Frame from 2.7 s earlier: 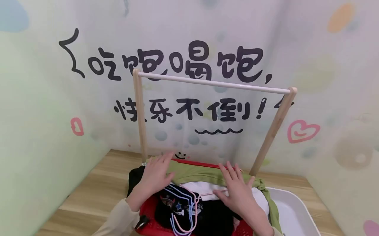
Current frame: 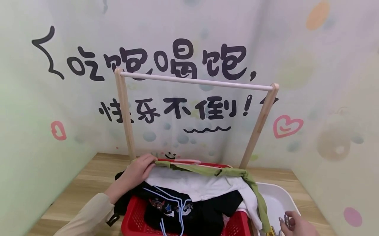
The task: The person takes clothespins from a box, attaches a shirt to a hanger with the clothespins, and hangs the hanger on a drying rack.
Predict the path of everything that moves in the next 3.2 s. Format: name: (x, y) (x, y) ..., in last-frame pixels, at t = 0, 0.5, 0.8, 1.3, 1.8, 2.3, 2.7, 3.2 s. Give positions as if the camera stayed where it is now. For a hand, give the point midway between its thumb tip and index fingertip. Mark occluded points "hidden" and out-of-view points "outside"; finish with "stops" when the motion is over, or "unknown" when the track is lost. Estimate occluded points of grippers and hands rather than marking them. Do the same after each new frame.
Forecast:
green shirt: (201, 170) (200, 167) (198, 167) (183, 164) (210, 171) (206, 172) (205, 171) (183, 165)
pink hanger: (194, 163) (195, 148) (195, 146) (195, 148) stops
gray clothespin: (288, 221) (259, 193) (232, 181) (192, 163) (166, 154) (158, 156) stops
right hand: (281, 218) (255, 192) (230, 180) (190, 163) (164, 153) (156, 155) (157, 155) (182, 162)

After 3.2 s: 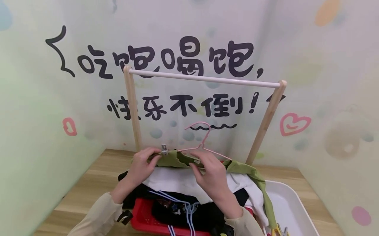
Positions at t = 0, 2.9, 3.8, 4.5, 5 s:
green shirt: (189, 161) (202, 165) stops
yellow clothespin: hidden (294, 221) (256, 172) (244, 165) (243, 165)
right hand: (189, 158) (291, 218) (260, 175) (245, 166) (247, 168)

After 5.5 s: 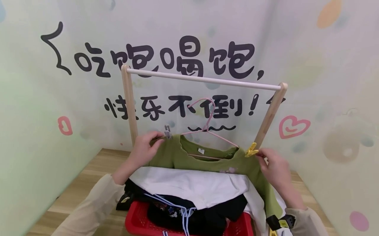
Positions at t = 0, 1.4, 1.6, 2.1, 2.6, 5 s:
green shirt: (204, 161) (219, 153) (220, 155) stops
pink hanger: (206, 129) (232, 104) (232, 107) (228, 112) stops
gray clothespin: (168, 132) (195, 104) (195, 106) (195, 109) (198, 107) (198, 107)
yellow clothespin: (252, 150) (282, 135) (281, 139) (277, 146) (274, 152) (274, 152)
left hand: (164, 140) (190, 113) (191, 115) (190, 118) (180, 128) (145, 185)
right hand: (256, 156) (287, 142) (286, 146) (281, 153) (289, 164) (277, 232)

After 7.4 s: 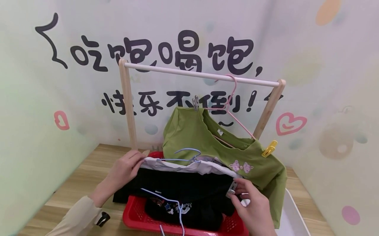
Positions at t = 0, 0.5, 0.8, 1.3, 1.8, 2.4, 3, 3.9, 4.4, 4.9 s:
gray clothespin: (232, 189) (203, 182) (186, 178) (161, 172) (148, 164) (148, 164) (148, 159) stops
right hand: (231, 188) (202, 182) (185, 179) (160, 172) (148, 162) (148, 163) (157, 167) (197, 188) (222, 197) (252, 208)

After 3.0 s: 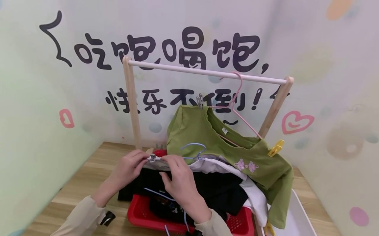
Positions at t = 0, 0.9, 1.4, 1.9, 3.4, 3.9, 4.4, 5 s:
yellow clothespin: hidden (270, 227) (270, 227) (270, 227) hidden hidden hidden (253, 192)
right hand: (161, 166) (201, 187) (226, 197) (258, 208) (267, 227) unknown

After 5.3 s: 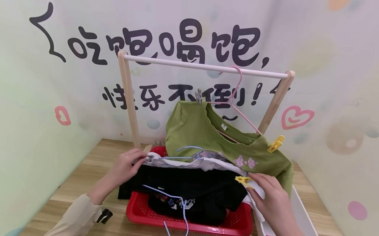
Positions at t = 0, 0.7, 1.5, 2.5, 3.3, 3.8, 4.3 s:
white shirt: (201, 164) (200, 165) (198, 166) (198, 158) (201, 154) (201, 146) (202, 142)
blue hanger: (197, 157) (198, 157) (197, 160) (199, 140) (207, 111) (212, 94) (216, 88)
gray clothespin: (150, 159) (149, 160) (148, 163) (151, 138) (159, 109) (166, 90) (171, 83)
yellow clothespin: (244, 182) (230, 168) (228, 167) (236, 152) (249, 128) (253, 112) (255, 107)
left hand: (147, 160) (147, 160) (146, 161) (148, 141) (154, 114) (162, 98) (165, 92)
right hand: (247, 181) (233, 168) (230, 167) (237, 156) (249, 135) (255, 122) (255, 119)

